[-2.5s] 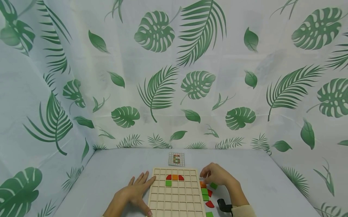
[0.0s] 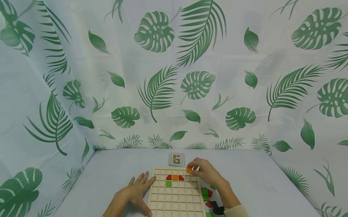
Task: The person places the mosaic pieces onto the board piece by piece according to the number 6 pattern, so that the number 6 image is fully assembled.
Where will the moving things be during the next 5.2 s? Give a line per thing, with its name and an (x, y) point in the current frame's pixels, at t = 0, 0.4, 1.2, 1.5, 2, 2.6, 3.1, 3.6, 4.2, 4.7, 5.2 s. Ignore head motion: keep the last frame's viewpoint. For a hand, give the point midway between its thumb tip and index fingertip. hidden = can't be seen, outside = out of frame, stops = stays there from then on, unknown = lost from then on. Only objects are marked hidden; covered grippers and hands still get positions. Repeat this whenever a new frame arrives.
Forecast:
orange square tile: (189, 170) (184, 172) (174, 177) (170, 180) (168, 184) (168, 189) stops
right hand: (194, 170) (189, 172) (179, 177) (175, 180) (174, 185) (174, 189) (174, 191) (174, 191) (174, 191) (174, 190) (175, 181)

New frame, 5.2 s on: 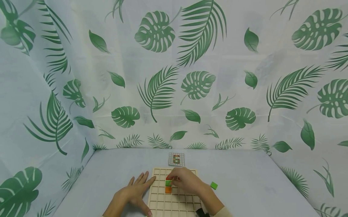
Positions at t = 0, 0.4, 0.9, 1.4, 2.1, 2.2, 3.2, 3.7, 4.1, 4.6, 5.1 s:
green square tile: hidden (204, 192) (204, 192) (204, 192) (204, 192) (204, 192) (204, 192) (204, 191) (203, 189) (195, 176) (188, 171)
right hand: (175, 181) (185, 170) (195, 166) (203, 169) (208, 181) (208, 183) (208, 191) (208, 191) (208, 190) (199, 176) (192, 172)

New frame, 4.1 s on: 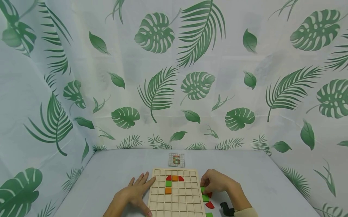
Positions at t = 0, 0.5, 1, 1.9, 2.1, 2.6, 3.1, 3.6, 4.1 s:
green square tile: (203, 189) (195, 176) (188, 172) (177, 173) (174, 175) (174, 184) (174, 187) (174, 189) (174, 190)
right hand: (208, 190) (199, 176) (192, 172) (181, 174) (178, 176) (178, 184) (178, 188) (178, 190) (179, 192)

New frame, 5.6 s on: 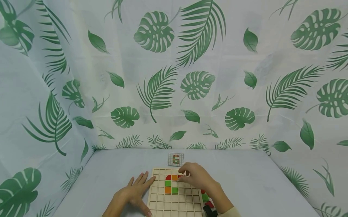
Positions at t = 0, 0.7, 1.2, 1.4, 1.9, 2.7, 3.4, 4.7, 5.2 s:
red quarter-circle tile: (203, 191) (203, 191) (203, 191) (203, 191) (203, 191) (203, 190) (199, 179) (186, 177) (182, 185)
right hand: (184, 175) (197, 173) (203, 176) (204, 179) (206, 185) (208, 190) (203, 178) (190, 175) (186, 183)

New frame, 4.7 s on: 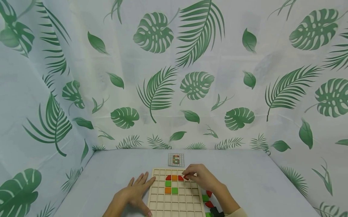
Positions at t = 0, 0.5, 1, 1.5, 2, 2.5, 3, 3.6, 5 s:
red quarter-circle tile: (186, 177) (182, 185) (182, 190) stops
right hand: (190, 175) (186, 183) (185, 187) (185, 189) (184, 192) (185, 190) (194, 177) (203, 175) (218, 186)

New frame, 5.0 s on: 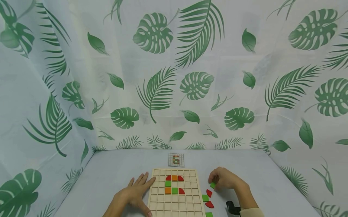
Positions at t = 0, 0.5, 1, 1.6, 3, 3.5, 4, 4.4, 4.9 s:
green square tile: (213, 186) (212, 184) (210, 181) (199, 172) (174, 181) (169, 187) (168, 193) (168, 197) (168, 198)
right hand: (218, 186) (217, 186) (215, 181) (201, 170) (178, 181) (174, 186) (173, 191) (173, 193) (173, 196)

